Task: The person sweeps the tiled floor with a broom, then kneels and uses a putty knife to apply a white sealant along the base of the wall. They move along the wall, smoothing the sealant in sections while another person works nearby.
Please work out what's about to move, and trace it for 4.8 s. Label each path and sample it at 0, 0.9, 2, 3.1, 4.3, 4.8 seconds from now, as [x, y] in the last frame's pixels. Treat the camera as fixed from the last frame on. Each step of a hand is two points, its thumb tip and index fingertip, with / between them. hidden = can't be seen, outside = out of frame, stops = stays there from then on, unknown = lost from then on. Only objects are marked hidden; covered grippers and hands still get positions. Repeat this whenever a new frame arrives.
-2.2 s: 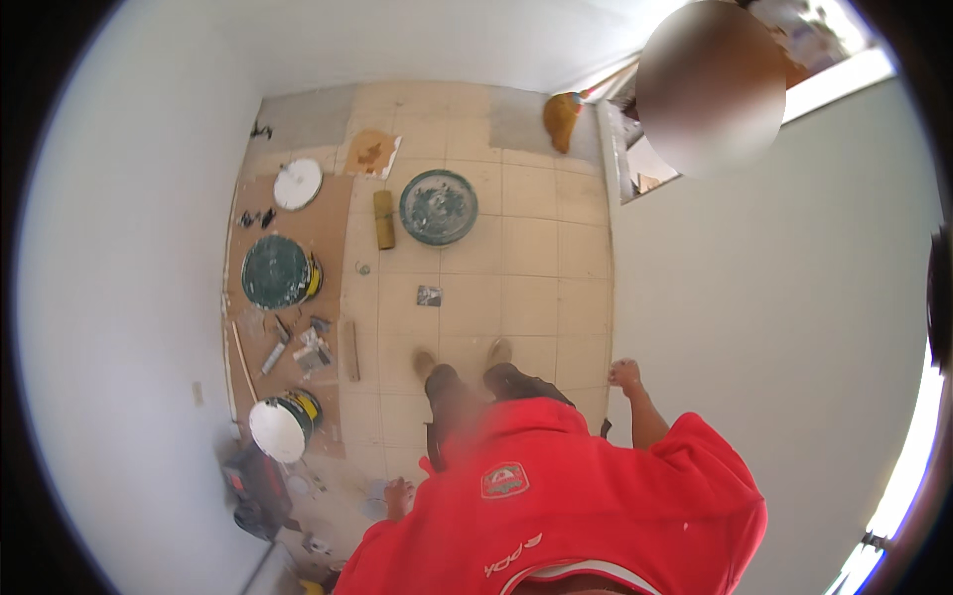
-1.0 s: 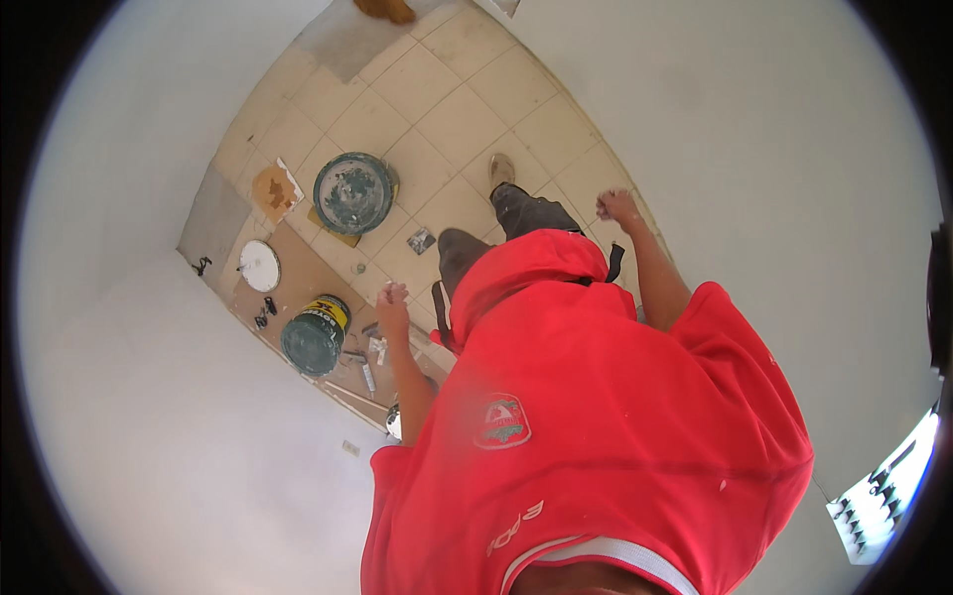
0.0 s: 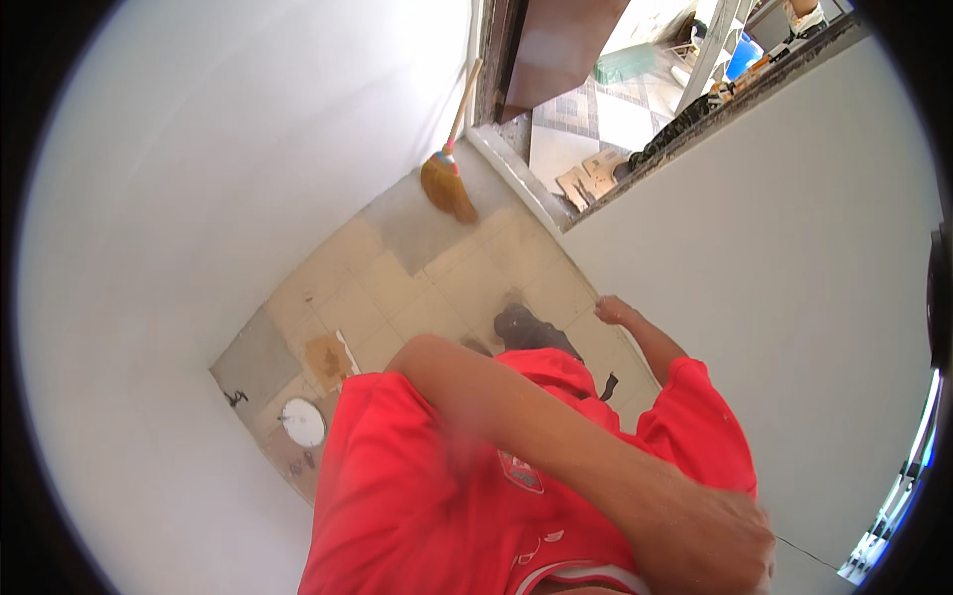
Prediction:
broom with wooden handle: [447, 156] [447, 156] [480, 171] [503, 276] [563, 327] [573, 328]
left hand: outside/[734, 594] [594, 86]/[602, 82] [485, 166]/[485, 163] [395, 254]/[396, 246] [454, 316]/[448, 307] [442, 346]/[433, 336]
right hand: [592, 311]/[598, 312] [569, 268]/[565, 273] [496, 278]/[487, 282] [498, 316]/[488, 324] [574, 402]/[572, 404] [581, 374]/[577, 378]

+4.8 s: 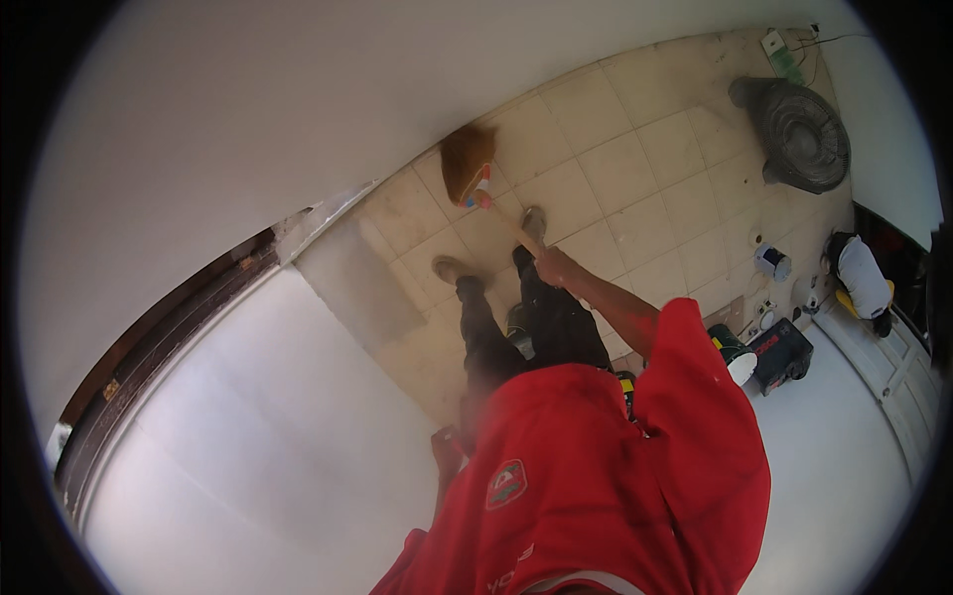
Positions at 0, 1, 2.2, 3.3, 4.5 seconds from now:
broom with wooden handle: [485, 199] [538, 174] [582, 142] [661, 92] [786, 56]
left hand: [457, 428]/[450, 426] [444, 413]/[440, 410] [532, 347]/[525, 344] [533, 280]/[525, 280] [659, 272]/[646, 274]
right hand: [531, 259]/[538, 256] [611, 262]/[613, 257] [661, 175]/[661, 177] [721, 131]/[718, 133] [804, 84]/[802, 87]

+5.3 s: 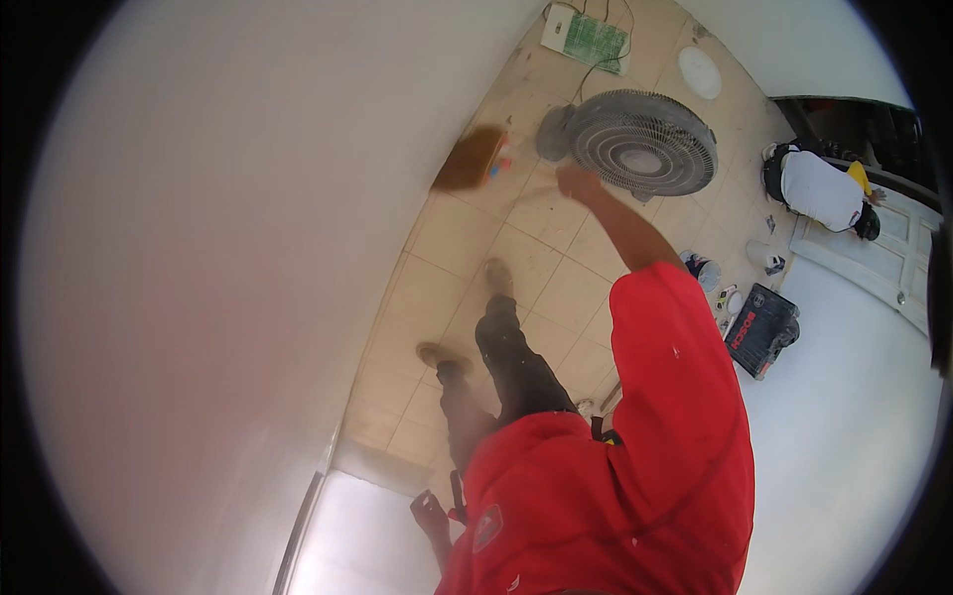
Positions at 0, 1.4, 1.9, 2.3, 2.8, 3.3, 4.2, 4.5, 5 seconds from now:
broom with wooden handle: [500, 164] [497, 136] [508, 299] [493, 267] [456, 254] [447, 253] [447, 267] stops
left hand: [430, 496]/[426, 493] [393, 431]/[394, 428] [498, 374]/[507, 357] [480, 265]/[475, 265] [417, 230]/[419, 238] [389, 235]/[405, 239] [527, 393]/[531, 374] [513, 429]/[524, 412] [500, 439]/[510, 420]
right hand: [562, 180]/[563, 180] [530, 248]/[530, 251] [483, 388]/[489, 379] [548, 414]/[552, 405] [491, 504]/[487, 502] [520, 471]/[519, 473] [522, 466]/[521, 461] [513, 459]/[524, 454] [496, 483]/[512, 481]

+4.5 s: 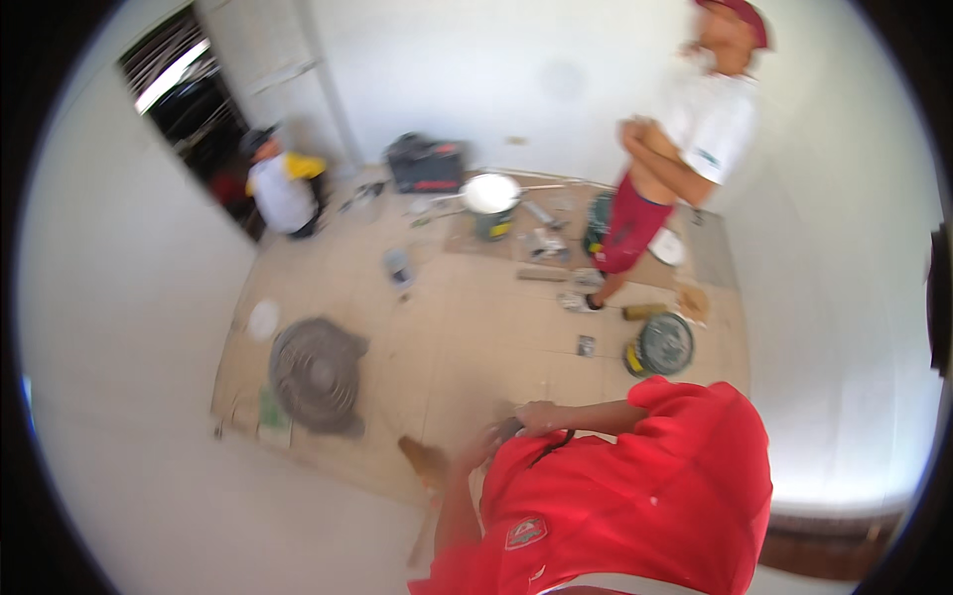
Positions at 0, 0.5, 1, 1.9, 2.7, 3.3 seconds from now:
left hand: [503, 439]/[499, 425] [523, 442]/[511, 434] [529, 448]/[514, 437] [518, 445]/[510, 439] [519, 434]/[521, 436] [523, 439]/[520, 431]
right hand: [517, 438]/[522, 422] [539, 450]/[553, 423] [553, 446]/[554, 419] [551, 440]/[554, 412] [550, 439]/[570, 415] [585, 423]/[590, 423]

